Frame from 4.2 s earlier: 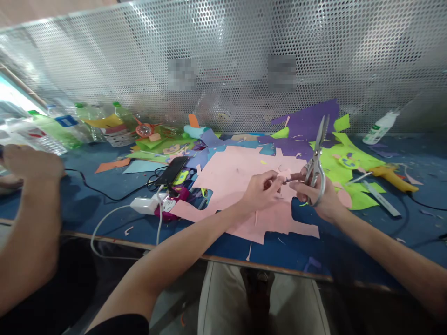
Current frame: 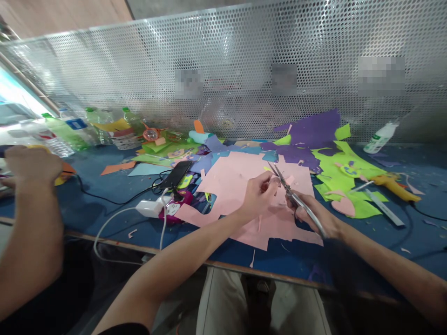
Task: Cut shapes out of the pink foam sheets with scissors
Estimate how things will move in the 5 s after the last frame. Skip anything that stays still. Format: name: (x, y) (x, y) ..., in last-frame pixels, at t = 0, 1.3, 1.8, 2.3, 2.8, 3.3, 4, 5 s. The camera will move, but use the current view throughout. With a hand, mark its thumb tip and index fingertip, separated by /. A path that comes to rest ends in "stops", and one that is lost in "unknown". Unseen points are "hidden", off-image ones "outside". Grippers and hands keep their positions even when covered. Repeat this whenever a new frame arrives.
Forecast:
left hand: (279, 177)/(276, 189) (276, 173)/(277, 182) (280, 180)/(281, 190) (279, 177)/(280, 189) (279, 177)/(279, 188) (281, 175)/(276, 180) (284, 177)/(279, 182) (279, 178)/(271, 189)

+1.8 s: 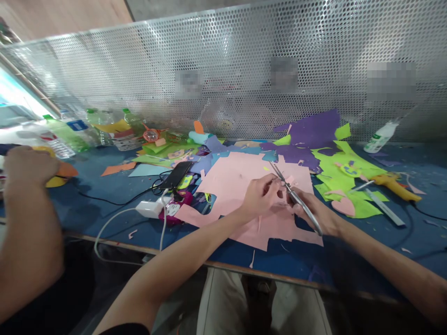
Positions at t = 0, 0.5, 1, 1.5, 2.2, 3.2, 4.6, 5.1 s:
left hand: (279, 180)/(281, 190) (279, 177)/(280, 189) (279, 177)/(279, 188) (280, 175)/(276, 180) (284, 177)/(279, 182) (278, 178)/(271, 189) (281, 180)/(277, 190) (280, 181)/(276, 191)

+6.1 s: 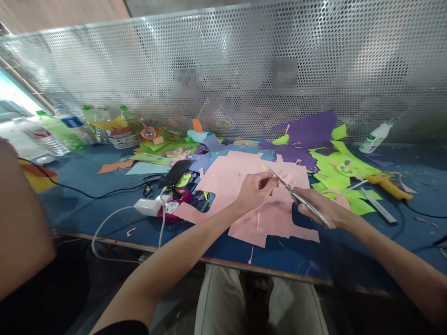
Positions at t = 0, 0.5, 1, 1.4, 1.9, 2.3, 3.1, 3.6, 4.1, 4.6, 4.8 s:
silver metal scissors: (292, 192) (292, 192) (291, 191) (292, 192) (301, 186) (320, 169) (309, 171) (309, 171) (317, 170) (312, 175) (313, 174)
tiny pink foam piece: (275, 179) (275, 179) (275, 178) (275, 179) (270, 174) (287, 186) (285, 184) (283, 177) (283, 178) (288, 184) (288, 184)
left hand: (278, 178)/(274, 192) (277, 178)/(275, 191) (278, 178)/(275, 190) (276, 179)/(275, 191) (273, 172)/(270, 185) (288, 188)/(283, 195) (284, 185)/(284, 189) (282, 179)/(281, 180) (282, 179)/(279, 181) (288, 186)/(287, 189) (288, 188)/(286, 192)
right hand: (297, 208)/(299, 207) (295, 210)/(298, 206) (294, 209)/(297, 206) (297, 210)/(299, 209) (297, 201)/(298, 198) (292, 191)/(301, 186) (290, 192)/(297, 187) (291, 187)/(297, 187) (297, 183)/(300, 184) (293, 186)/(300, 185) (293, 186)/(300, 185)

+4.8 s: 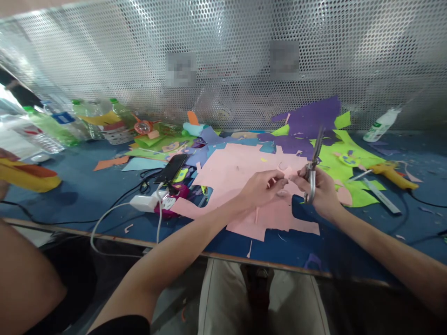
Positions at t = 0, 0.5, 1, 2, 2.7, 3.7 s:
silver metal scissors: (314, 166) (292, 184) (291, 185) (291, 185) (289, 184) (316, 161)
tiny pink foam piece: (288, 177) (266, 163) (272, 169) (273, 169) (274, 171) (285, 183)
left hand: (287, 181)/(286, 186) (265, 162)/(265, 172) (274, 167)/(273, 177) (273, 169)/(272, 177) (275, 171)/(273, 180) (283, 186)/(281, 190)
right hand: (293, 178)/(300, 177) (285, 196)/(290, 192) (293, 197)/(291, 200) (292, 196)/(295, 202) (292, 196)/(288, 199) (288, 186)/(298, 180)

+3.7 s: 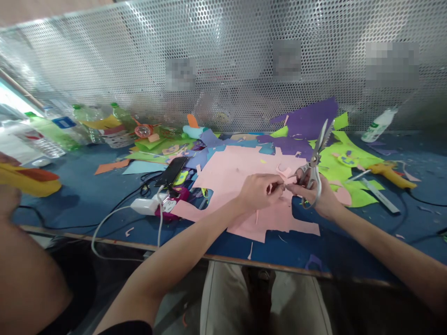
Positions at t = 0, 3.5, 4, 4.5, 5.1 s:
silver metal scissors: (315, 162) (290, 185) stops
tiny pink foam piece: (285, 184) (272, 171) (268, 170) (266, 168) (270, 169)
rounded pink foam cutout: (342, 195) (340, 194) (295, 158) (290, 167) (286, 167)
left hand: (283, 187)/(281, 191) (271, 171)/(274, 176) (267, 169)/(270, 172) (264, 170)/(269, 171) (276, 173)/(276, 168)
right hand: (288, 187)/(297, 181) (343, 202)/(340, 186) (294, 160)/(295, 163) (284, 168)/(288, 172) (284, 168)/(284, 171)

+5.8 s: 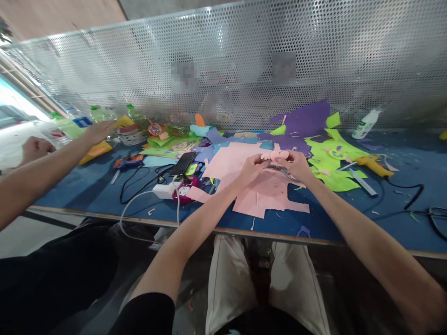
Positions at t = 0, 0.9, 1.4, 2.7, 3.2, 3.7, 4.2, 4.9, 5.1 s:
silver metal scissors: (282, 170) (282, 170) (282, 170) (290, 141) (276, 145) (282, 140) (287, 145) (295, 153) (301, 158)
large pink foam sheet: (254, 177) (254, 177) (254, 177) (254, 177) (254, 177) (259, 175) (257, 172) (254, 167) (257, 167)
rounded pink foam cutout: (281, 155) (285, 152) hidden hidden hidden hidden (342, 185) stops
left hand: (271, 161)/(268, 165) (265, 155)/(268, 159) (264, 153)/(265, 159) (265, 163)/(264, 169) (265, 164)/(268, 162) (262, 161)/(265, 154) (252, 147)/(252, 143) (278, 179)/(279, 185) (265, 176)/(262, 180)
right hand: (278, 159)/(278, 160) (286, 154)/(286, 155) unknown

